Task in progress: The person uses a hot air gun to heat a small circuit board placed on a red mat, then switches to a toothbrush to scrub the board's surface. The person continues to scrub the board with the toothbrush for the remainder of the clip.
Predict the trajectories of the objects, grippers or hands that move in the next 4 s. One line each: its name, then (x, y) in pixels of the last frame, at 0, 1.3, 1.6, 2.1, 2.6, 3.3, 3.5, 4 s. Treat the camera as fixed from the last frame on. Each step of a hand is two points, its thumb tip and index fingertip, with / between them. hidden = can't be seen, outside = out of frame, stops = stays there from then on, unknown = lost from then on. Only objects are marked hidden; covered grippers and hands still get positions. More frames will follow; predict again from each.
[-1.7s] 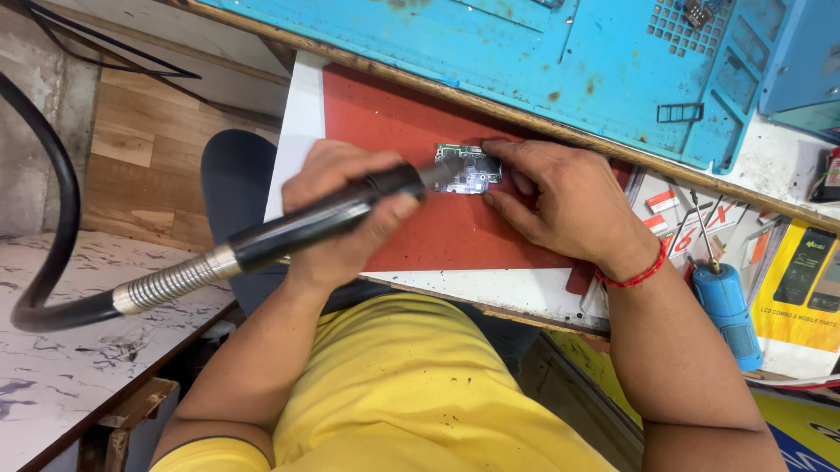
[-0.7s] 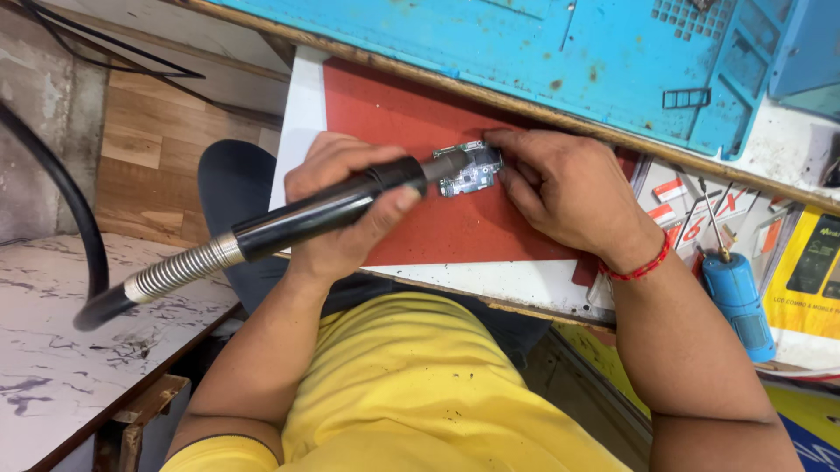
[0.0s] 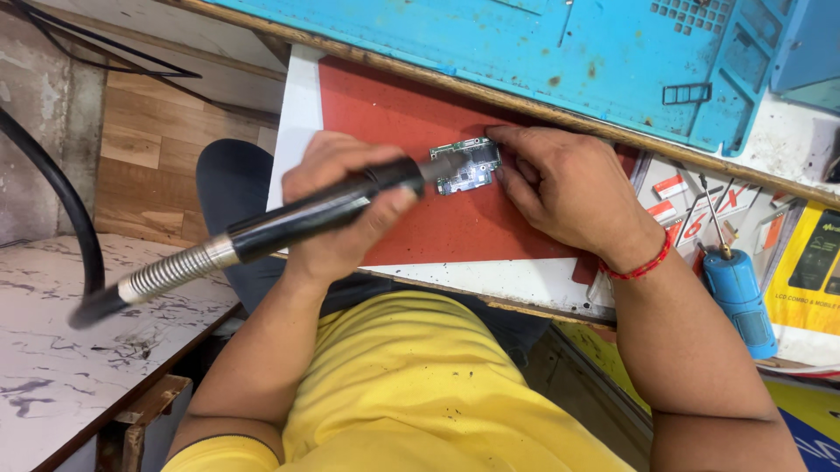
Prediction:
black hot air gun: (322, 212) (306, 206) (321, 218) (330, 216) (338, 224) (337, 225) (339, 226) (355, 217)
left hand: (415, 195)/(397, 158) (394, 178)/(379, 147) (415, 209)/(398, 172) (418, 207)/(407, 173) (423, 218)/(410, 178) stops

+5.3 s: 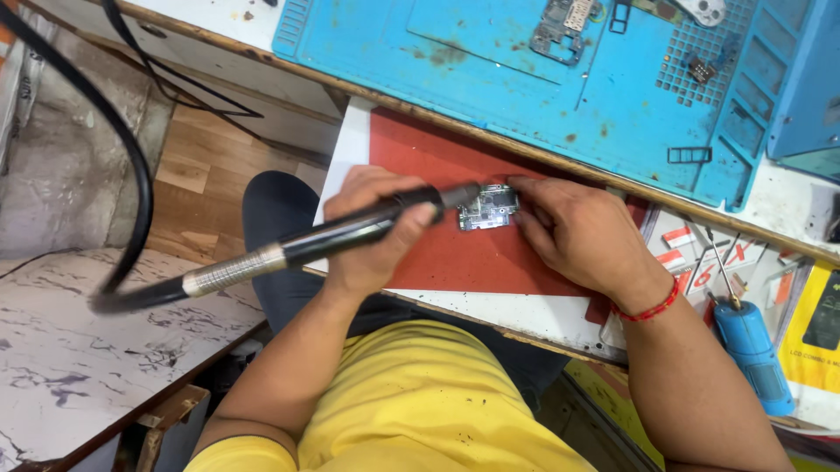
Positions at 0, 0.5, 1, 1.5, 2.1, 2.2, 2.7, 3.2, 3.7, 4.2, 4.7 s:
left hand: (436, 219)/(423, 191) (435, 220)/(428, 196) (438, 234)/(430, 207) (440, 229)/(428, 201) (439, 224)/(426, 199) (439, 227)/(426, 199) (438, 228)/(426, 202) (438, 228)/(425, 203) (433, 221)/(420, 196) (436, 221)/(423, 192) (428, 218)/(416, 191)
right hand: (522, 218)/(513, 183) (520, 216)/(513, 183) (518, 217)/(511, 183) (519, 215)/(510, 183) (518, 216)/(510, 183) (518, 216)/(511, 182) (520, 216)/(509, 182) (507, 234)/(511, 179) stops

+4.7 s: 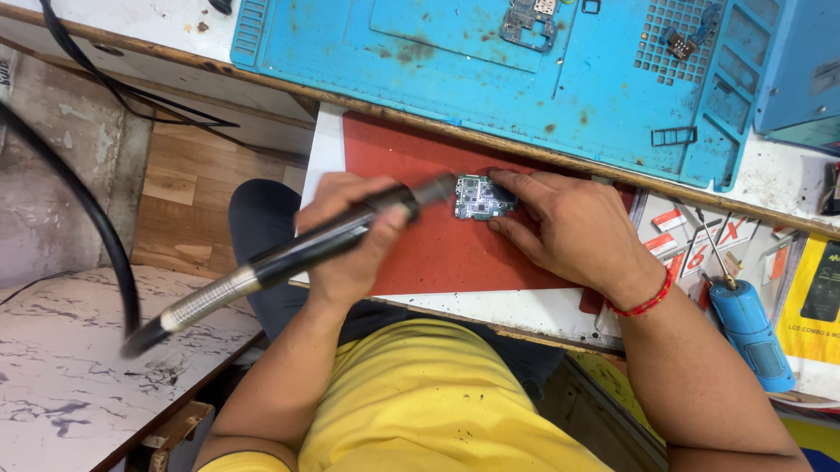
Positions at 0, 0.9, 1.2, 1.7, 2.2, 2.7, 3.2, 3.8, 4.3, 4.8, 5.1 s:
black hot air gun: (332, 240) (360, 265) (395, 260) outside outside stops
purple toothbrush: hidden hidden hidden hidden hidden (651, 284) (624, 293) (534, 214) (499, 206) (541, 204) (514, 226)
left hand: (411, 220)/(398, 191) (441, 261)/(424, 209) (371, 281)/(378, 224) outside outside/(143, 7) (475, 222)/(480, 167) (493, 226)/(479, 178) (482, 237)/(469, 194) (479, 235)/(470, 183) (482, 232)/(473, 181) (490, 227)/(470, 184)
right hand: (497, 225)/(493, 176) (476, 257)/(485, 191) (480, 236)/(468, 181) (487, 229)/(533, 155) (497, 237)/(522, 190) (706, 278)/(731, 259) (630, 300)/(645, 288) (546, 271)/(518, 212) (528, 279)/(503, 219) (548, 268)/(524, 213) (544, 275)/(518, 217)

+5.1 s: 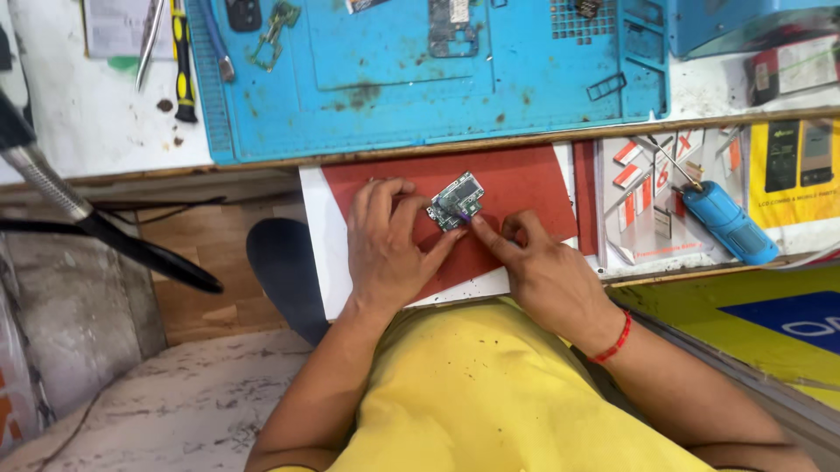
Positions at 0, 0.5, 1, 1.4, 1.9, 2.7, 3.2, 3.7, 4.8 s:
small green circuit board: (455, 201) (455, 201) (455, 197) (452, 208) (452, 201) (458, 211) (443, 213) (439, 208) (434, 210)
purple toothbrush: (476, 224) (490, 184) (498, 195) (474, 193) (473, 197) (482, 201) (481, 213) (475, 224) (464, 235)
left hand: (457, 230)/(424, 200) (457, 233)/(422, 203) (455, 234)/(424, 205) (451, 237)/(425, 210) (449, 246)/(425, 212) (445, 248)/(422, 212) (438, 254)/(412, 218) (429, 257)/(404, 224) (440, 247)/(411, 217)
right hand: (522, 253)/(480, 210) (517, 234)/(478, 196) (536, 238)/(503, 193) (515, 248)/(479, 205) (520, 245)/(479, 202) (530, 244)/(485, 220) (513, 245)/(474, 212) (504, 251)/(469, 220) (496, 260)/(459, 230)

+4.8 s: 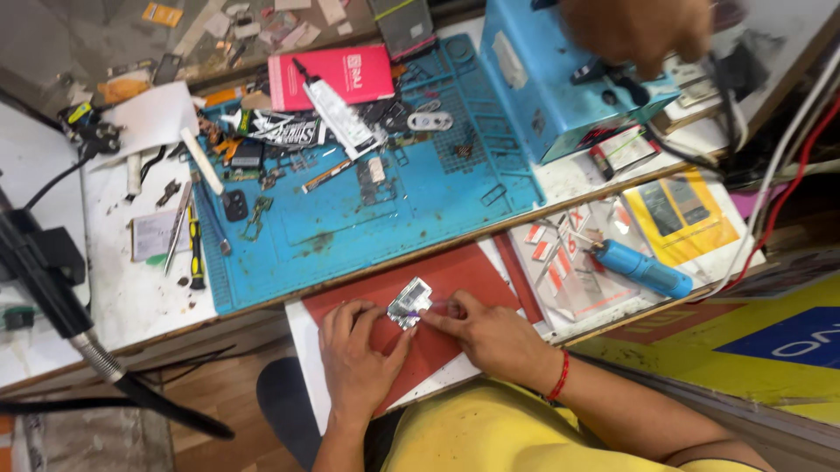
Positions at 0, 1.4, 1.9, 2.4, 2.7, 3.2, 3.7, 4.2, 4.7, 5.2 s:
purple toothbrush: (425, 316) (430, 313) (429, 299) (430, 310) (421, 323) (421, 314) (429, 309) (437, 304) (434, 309) (425, 304)
right hand: (461, 332)/(425, 314) (464, 327)/(425, 304) (465, 328)/(427, 305) (473, 336)/(427, 310) (471, 335)/(425, 311) (470, 322)/(422, 302) (485, 337)/(440, 313) (481, 320)/(437, 303) (477, 325)/(432, 304) (468, 323)/(425, 302)

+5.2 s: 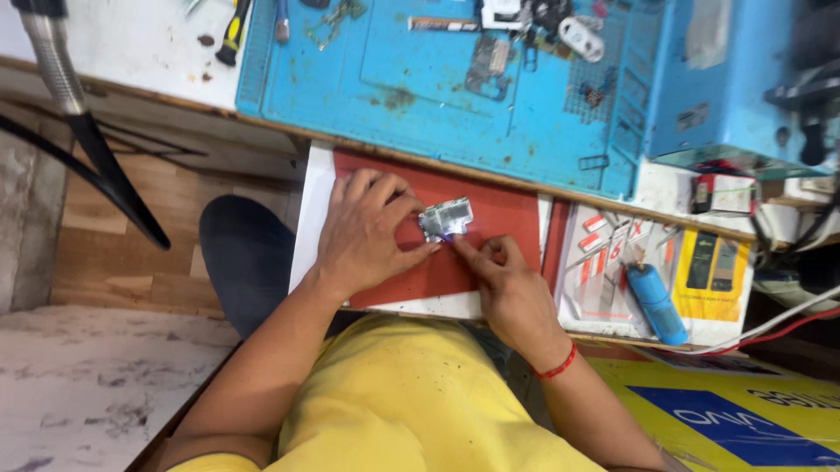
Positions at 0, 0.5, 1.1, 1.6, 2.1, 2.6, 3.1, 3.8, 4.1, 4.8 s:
small green circuit board: (446, 219) (439, 230) (437, 230) (415, 251) (442, 237) (447, 229) (447, 232) (446, 236) (454, 230) (458, 230)
purple toothbrush: (455, 239) (449, 243) hidden hidden (448, 257) (445, 256) (478, 236) (456, 267) (480, 237) (488, 240)
left hand: (434, 248)/(416, 212) (427, 262)/(408, 225) (424, 262)/(407, 220) (401, 272)/(389, 231) (428, 269)/(408, 233) (429, 261)/(415, 224) (434, 267)/(416, 226) (436, 268)/(425, 204) (437, 261)/(429, 214) (442, 259)/(431, 224)
right hand: (486, 278)/(459, 237) (482, 282)/(451, 238) (469, 281)/(450, 229) (445, 290)/(446, 261) (486, 302)/(450, 254) (489, 297)/(448, 254) (507, 273)/(478, 230) (499, 307)/(459, 258) (509, 272)/(481, 230) (513, 284)/(492, 234)

